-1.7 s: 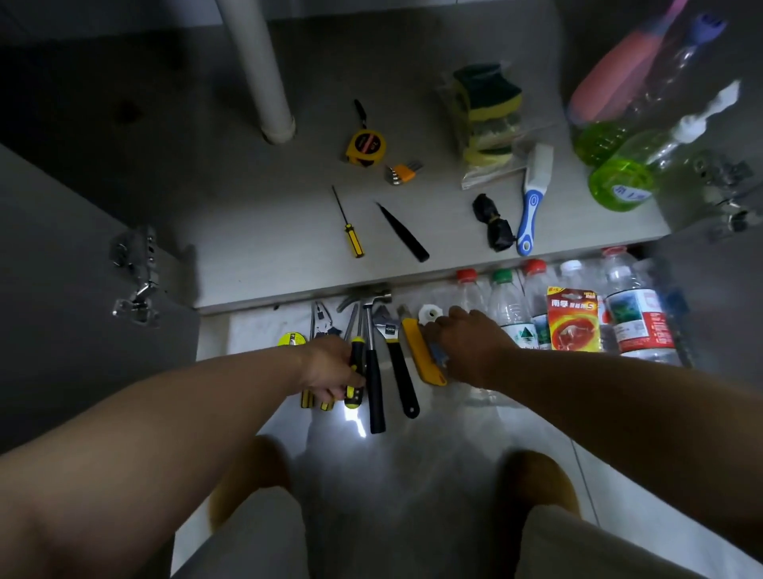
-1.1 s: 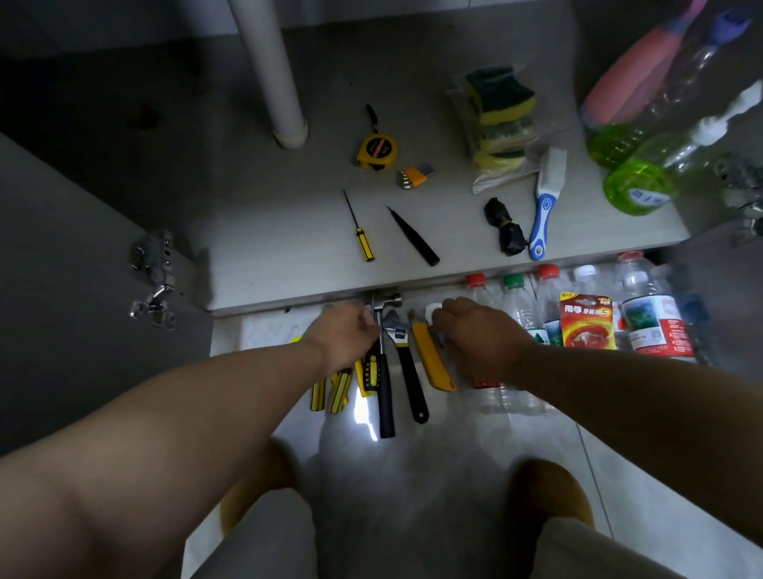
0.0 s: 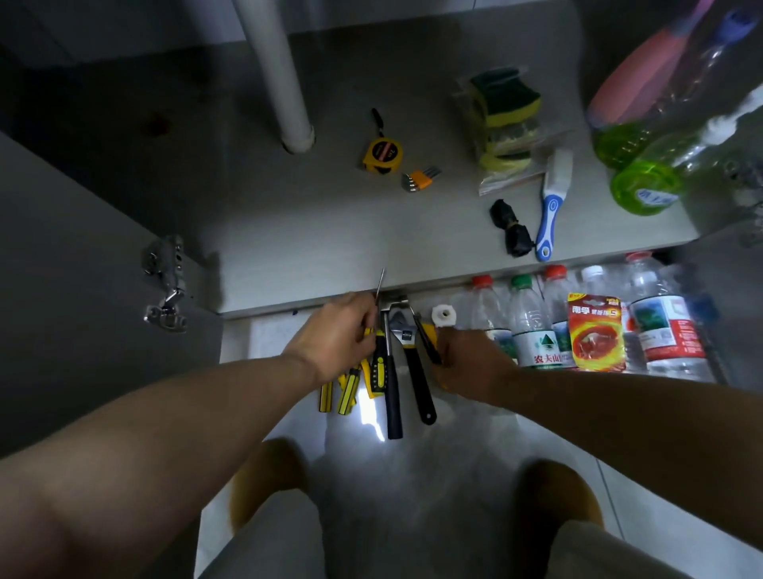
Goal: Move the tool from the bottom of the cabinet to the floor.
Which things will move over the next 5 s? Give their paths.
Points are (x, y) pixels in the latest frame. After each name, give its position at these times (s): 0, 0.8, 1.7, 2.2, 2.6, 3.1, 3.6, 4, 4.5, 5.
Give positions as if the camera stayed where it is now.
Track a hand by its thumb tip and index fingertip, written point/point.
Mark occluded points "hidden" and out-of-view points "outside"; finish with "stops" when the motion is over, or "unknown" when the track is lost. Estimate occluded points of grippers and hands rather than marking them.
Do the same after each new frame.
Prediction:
small yellow and black screwdriver: (373, 306) hidden hidden (346, 368) stops
black tweezers: (424, 335) (400, 368) stops
black bundled cord: (511, 228) (511, 228) (487, 233) (474, 371) (481, 417) stops
blue and white scrub brush: (552, 205) (552, 205) (561, 215) (611, 390) (637, 483) (630, 436) (612, 447) stops
yellow tape measure: (383, 154) (383, 154) (383, 154) (383, 154) (383, 154) (383, 154) (383, 154) (383, 154) (385, 173) (375, 321)
hex key set in orange holder: (420, 180) (420, 180) (420, 180) (420, 180) (420, 180) (420, 180) (420, 180) (420, 180) (421, 208) (418, 314)
left hand: (371, 332)/(369, 325) (378, 330)/(390, 328) (493, 257)/(497, 250) (476, 398)/(474, 380) (478, 420)/(466, 399) (456, 388)/(460, 383) (399, 272)/(410, 263) (379, 217)/(391, 160) (395, 193)/(387, 163) (385, 340)/(392, 294)
right hand: (434, 363)/(443, 356) (449, 337)/(446, 339) (545, 237)/(574, 239) (609, 434)/(622, 434) (632, 508)/(638, 520) (610, 451)/(604, 455) (495, 282)/(491, 270) (444, 236)/(434, 194) (422, 203)/(425, 182) (414, 325)/(425, 313)

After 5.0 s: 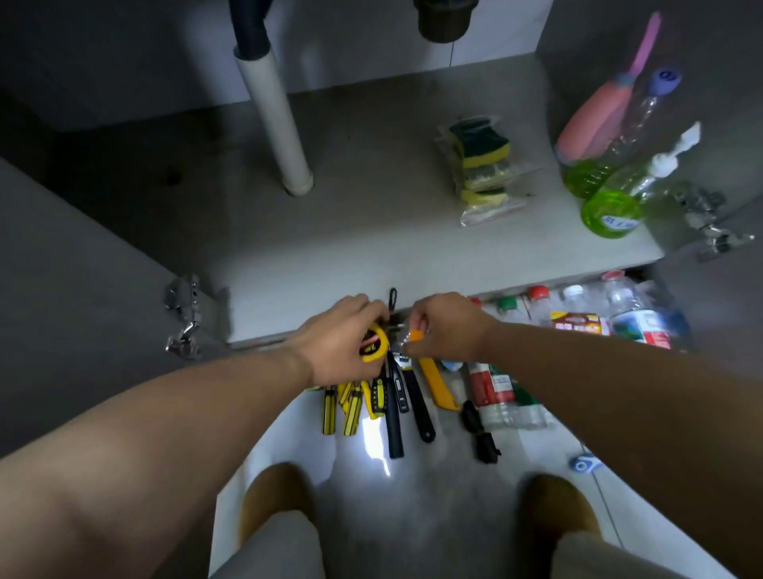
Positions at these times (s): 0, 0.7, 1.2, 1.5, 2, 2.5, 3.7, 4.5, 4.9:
yellow tape measure: (372, 344) (334, 374) (294, 418) (306, 414) stops
hex key set in orange holder: (411, 335) (408, 370) (407, 377) (414, 374) stops
plastic bag of sponges: (483, 166) (483, 166) (483, 166) (483, 166) (483, 166) (485, 168) (639, 445) (696, 490) (690, 489)
left hand: (382, 360)/(386, 318) (351, 379)/(328, 359) (307, 417)/(300, 406) (306, 387)/(298, 388) (418, 277)/(428, 271) (496, 134)/(476, 149) (625, 417)/(619, 419) (574, 415)/(576, 404) (564, 354)/(571, 336)
right hand: (408, 345)/(417, 334) (418, 362)/(419, 348) (407, 366)/(405, 364) (402, 366)/(403, 368) (504, 255)/(492, 259) (534, 160)/(527, 177) (664, 447)/(667, 436) (700, 464)/outside (667, 384)/(692, 367)

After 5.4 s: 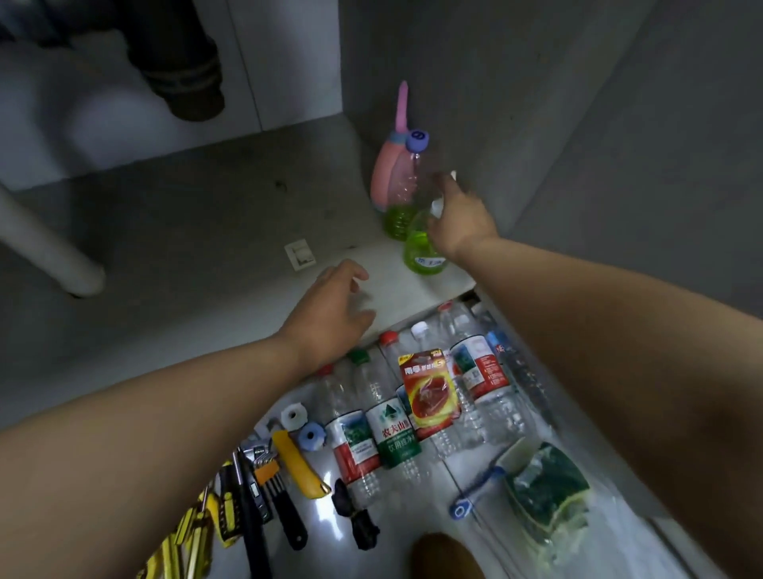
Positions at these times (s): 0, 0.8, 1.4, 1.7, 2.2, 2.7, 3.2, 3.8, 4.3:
pump bottle of green soap: (428, 240) (336, 293) (309, 356) (350, 423) (403, 494) (423, 462) (327, 460) (80, 532) (69, 524)
blue-capped bottle with green liquid: (407, 189) (409, 189) (403, 229) (477, 349) (588, 502) outside hidden hidden hidden
left hand: (371, 311)/(369, 277) (362, 297)/(321, 262) (335, 378)/(304, 328) (386, 464)/(348, 395) (442, 557)/(412, 470) (460, 527)/(429, 440) (340, 520)/(330, 436) (90, 578)/(60, 533) (93, 532)/(19, 537)
right hand: (431, 211)/(436, 180) (402, 178)/(428, 131) (420, 198)/(436, 181) (523, 311)/(542, 302) (630, 489)/(643, 478) outside outside/(653, 553) (223, 442)/(218, 441) (255, 487)/(244, 497)

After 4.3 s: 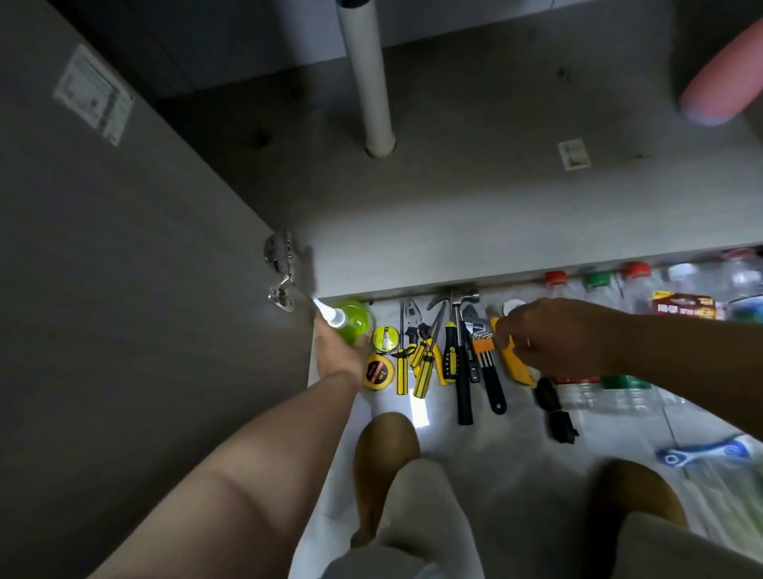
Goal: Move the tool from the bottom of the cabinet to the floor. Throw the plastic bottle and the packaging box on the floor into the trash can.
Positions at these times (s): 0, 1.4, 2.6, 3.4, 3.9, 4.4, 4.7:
pink squeeze bottle with nozzle: (725, 78) (734, 64) (345, 358) (359, 365) (345, 351) stops
left hand: (368, 331)/(326, 315) (603, 152)/(614, 128) (366, 368)/(342, 347) (372, 376)/(340, 372) (517, 344)/(503, 335) (595, 353)/(577, 338) (607, 373)/(557, 318)
right hand: (519, 344)/(503, 349) outside (483, 347)/(437, 294) (524, 368)/(492, 349) (656, 350)/(625, 319) (753, 384)/(734, 378) (630, 373)/(647, 352)

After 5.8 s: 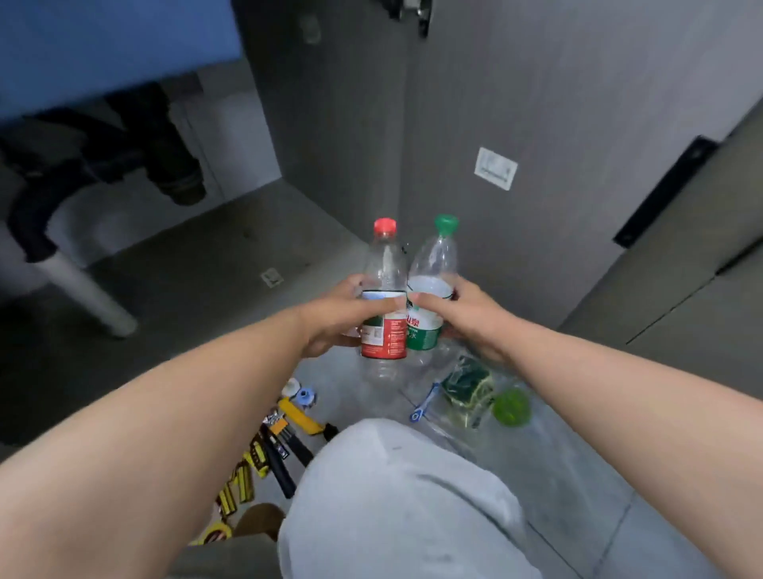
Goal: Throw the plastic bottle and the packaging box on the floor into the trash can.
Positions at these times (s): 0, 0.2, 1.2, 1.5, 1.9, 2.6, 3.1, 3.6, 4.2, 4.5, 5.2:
red-capped empty water bottle: (384, 313) (452, 323) outside (606, 552) stops
green-capped empty water bottle: (429, 301) (506, 312) outside outside stops
red-capped empty water bottle: (373, 352) (373, 352) (373, 352) (373, 352) (373, 352) (373, 352) (373, 352) (374, 355) (367, 372) (372, 363) (620, 372)
large red-capped empty water bottle: (404, 318) (404, 318) (404, 318) (404, 318) (404, 318) (404, 318) (404, 318) (402, 318) (409, 332) (420, 335) (644, 378)
trash can with black liner: hidden outside outside outside (632, 548) (620, 536) stops
left hand: (403, 307)/(387, 288) (508, 316)/(481, 310) outside outside outside/(727, 573) (506, 373)/(506, 346) (376, 366)/(370, 360) (398, 356)/(388, 358) (391, 383)/(384, 388) (395, 394)/(378, 375) (668, 397)/(610, 335)
right hand: (406, 303)/(409, 287) (516, 320)/(529, 294) outside outside outside (588, 438)/(572, 415) (430, 357)/(427, 336) (397, 332)/(418, 306) (398, 357)/(412, 335) (414, 360)/(425, 332) (639, 372)/(648, 343)

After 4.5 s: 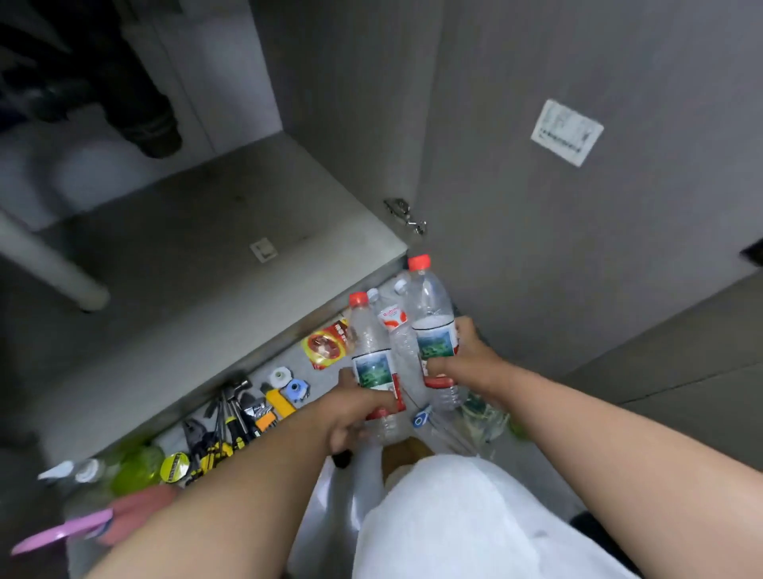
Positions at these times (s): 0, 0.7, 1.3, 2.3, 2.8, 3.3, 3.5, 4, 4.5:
red-capped empty water bottle: (374, 367) outside outside outside outside hidden hidden hidden hidden
large red-capped empty water bottle: (434, 338) (760, 457) outside outside hidden hidden hidden hidden hidden
white-capped bottle with red and white label: (393, 322) (393, 322) (393, 322) (393, 322) (393, 322) (393, 322) (393, 322) (385, 341) (385, 333)
white-capped bottle with dark green label: (403, 293) (403, 293) (403, 293) (403, 293) (403, 293) (403, 293) (403, 293) (423, 351) (424, 332)
left hand: (400, 410)/(380, 381) outside/(724, 396) outside (699, 483)/(709, 482) (413, 344)/(418, 341) (401, 373)/(405, 332) (419, 359)/(416, 322) (402, 353)/(378, 341) (406, 345)/(386, 322)
right hand: (425, 369)/(440, 335) outside outside outside/(756, 574) (544, 409)/(543, 421) (448, 364)/(445, 338) (433, 345)/(436, 316) (399, 345)/(426, 336) (415, 321)/(427, 308)

